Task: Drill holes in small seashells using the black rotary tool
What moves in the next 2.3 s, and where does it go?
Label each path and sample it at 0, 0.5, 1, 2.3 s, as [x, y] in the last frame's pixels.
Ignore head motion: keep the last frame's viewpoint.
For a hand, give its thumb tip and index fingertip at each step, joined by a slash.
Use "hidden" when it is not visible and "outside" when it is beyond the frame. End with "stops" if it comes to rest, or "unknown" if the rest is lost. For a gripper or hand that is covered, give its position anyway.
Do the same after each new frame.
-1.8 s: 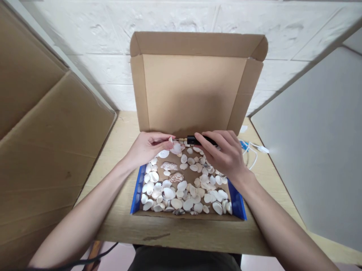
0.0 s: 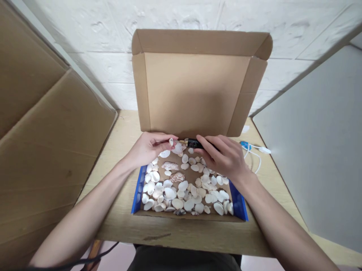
right hand: [197, 149]/[198, 138] [204, 145]/[198, 138] [202, 146]/[197, 139] [192, 153]/[188, 141]

